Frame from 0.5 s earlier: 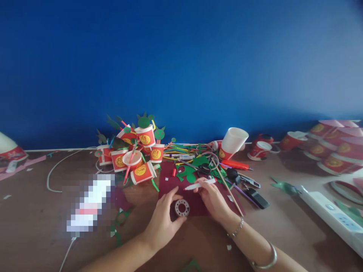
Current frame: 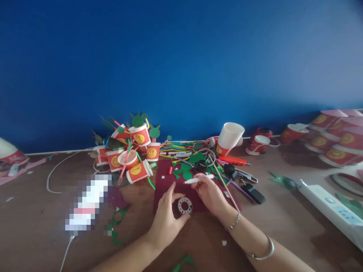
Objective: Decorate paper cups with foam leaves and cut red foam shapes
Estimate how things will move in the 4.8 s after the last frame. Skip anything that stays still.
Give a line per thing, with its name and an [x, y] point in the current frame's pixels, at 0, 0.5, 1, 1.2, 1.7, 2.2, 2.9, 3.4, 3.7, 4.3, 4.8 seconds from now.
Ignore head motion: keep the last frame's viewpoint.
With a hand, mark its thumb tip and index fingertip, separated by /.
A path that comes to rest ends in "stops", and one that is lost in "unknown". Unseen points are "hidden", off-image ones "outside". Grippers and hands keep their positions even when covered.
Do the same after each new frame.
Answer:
white marker with red end: [199, 179] [198, 180] [199, 186] [196, 194] [199, 204] [198, 211] [186, 188] [182, 205] [193, 217] [201, 182] [205, 186]
small white tape roll: [185, 206] [185, 206] [185, 206] [185, 206] [185, 206] [185, 204] [186, 206] [180, 206] [183, 205] [185, 206] [166, 185]
left hand: [183, 214]/[175, 183] [184, 214]/[178, 182] [184, 215]/[178, 182] [185, 215]/[179, 182] [188, 213]/[178, 183] [188, 213]/[179, 183] [184, 214]/[177, 181] [180, 210]/[178, 181] [182, 212]/[179, 180] [184, 215]/[178, 182] [164, 183]/[159, 174]
right hand: [199, 175]/[196, 178] [199, 177]/[197, 178] [195, 181]/[196, 189] [191, 192]/[192, 199] [194, 202]/[192, 207] [192, 208]/[188, 210] [188, 195]/[191, 201] [181, 204]/[183, 206] [189, 214]/[187, 219] [203, 176]/[197, 179] [203, 179]/[201, 184]

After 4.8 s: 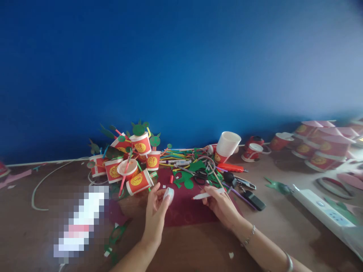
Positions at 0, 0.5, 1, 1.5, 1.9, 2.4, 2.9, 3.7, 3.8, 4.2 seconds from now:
white marker with red end: [208, 194] [204, 194] [208, 204] [208, 206] [208, 205] [207, 202] [207, 200] [210, 203] [210, 204] [213, 201]
right hand: [206, 187]/[204, 193] [197, 192]/[194, 196] [199, 200]/[206, 206] [200, 202]/[206, 207] [199, 202]/[205, 207] [199, 199]/[205, 204] [198, 195]/[203, 201] [203, 201]/[208, 205] [204, 203]/[207, 206] [207, 199]/[213, 203]

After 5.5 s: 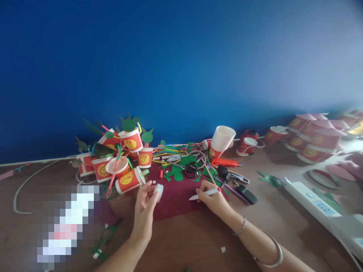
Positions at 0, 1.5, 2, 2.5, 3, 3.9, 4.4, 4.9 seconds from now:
right hand: [196, 190]/[203, 195] [197, 196]/[202, 201] [197, 196]/[202, 200] [199, 197]/[204, 200] [198, 192]/[204, 196] [200, 197]/[205, 198] [194, 196]/[200, 202] [193, 197]/[199, 201]

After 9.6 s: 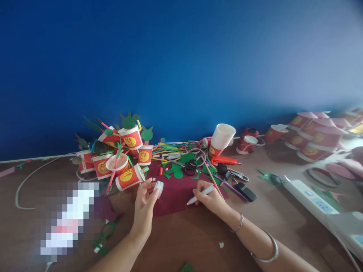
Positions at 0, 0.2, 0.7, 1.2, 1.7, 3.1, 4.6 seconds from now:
white marker with red end: [201, 195] [200, 194] [202, 197] [198, 188] [204, 192] stops
right hand: [193, 191]/[199, 196] [193, 189]/[199, 195] [193, 194]/[199, 198] [191, 183]/[193, 189] [196, 188]/[204, 194] [197, 193]/[203, 196] [196, 191]/[202, 196]

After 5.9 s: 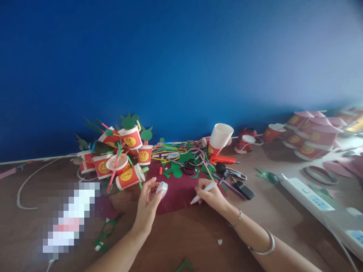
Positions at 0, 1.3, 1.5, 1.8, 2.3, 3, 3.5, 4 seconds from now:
white marker with red end: [204, 193] [199, 193] [198, 192] [198, 192] [199, 194] [192, 179] [196, 185] [195, 187]
left hand: [162, 189]/[157, 180] [162, 188]/[157, 180] [162, 188]/[157, 180] [162, 188]/[157, 180] [162, 188]/[156, 180] [156, 184]/[152, 177] stops
right hand: [195, 190]/[201, 195] [189, 189]/[196, 195] [189, 188]/[196, 194] [189, 188]/[196, 194] [190, 192]/[197, 197] [185, 174]/[189, 181] [187, 181]/[194, 188] [188, 187]/[193, 190]

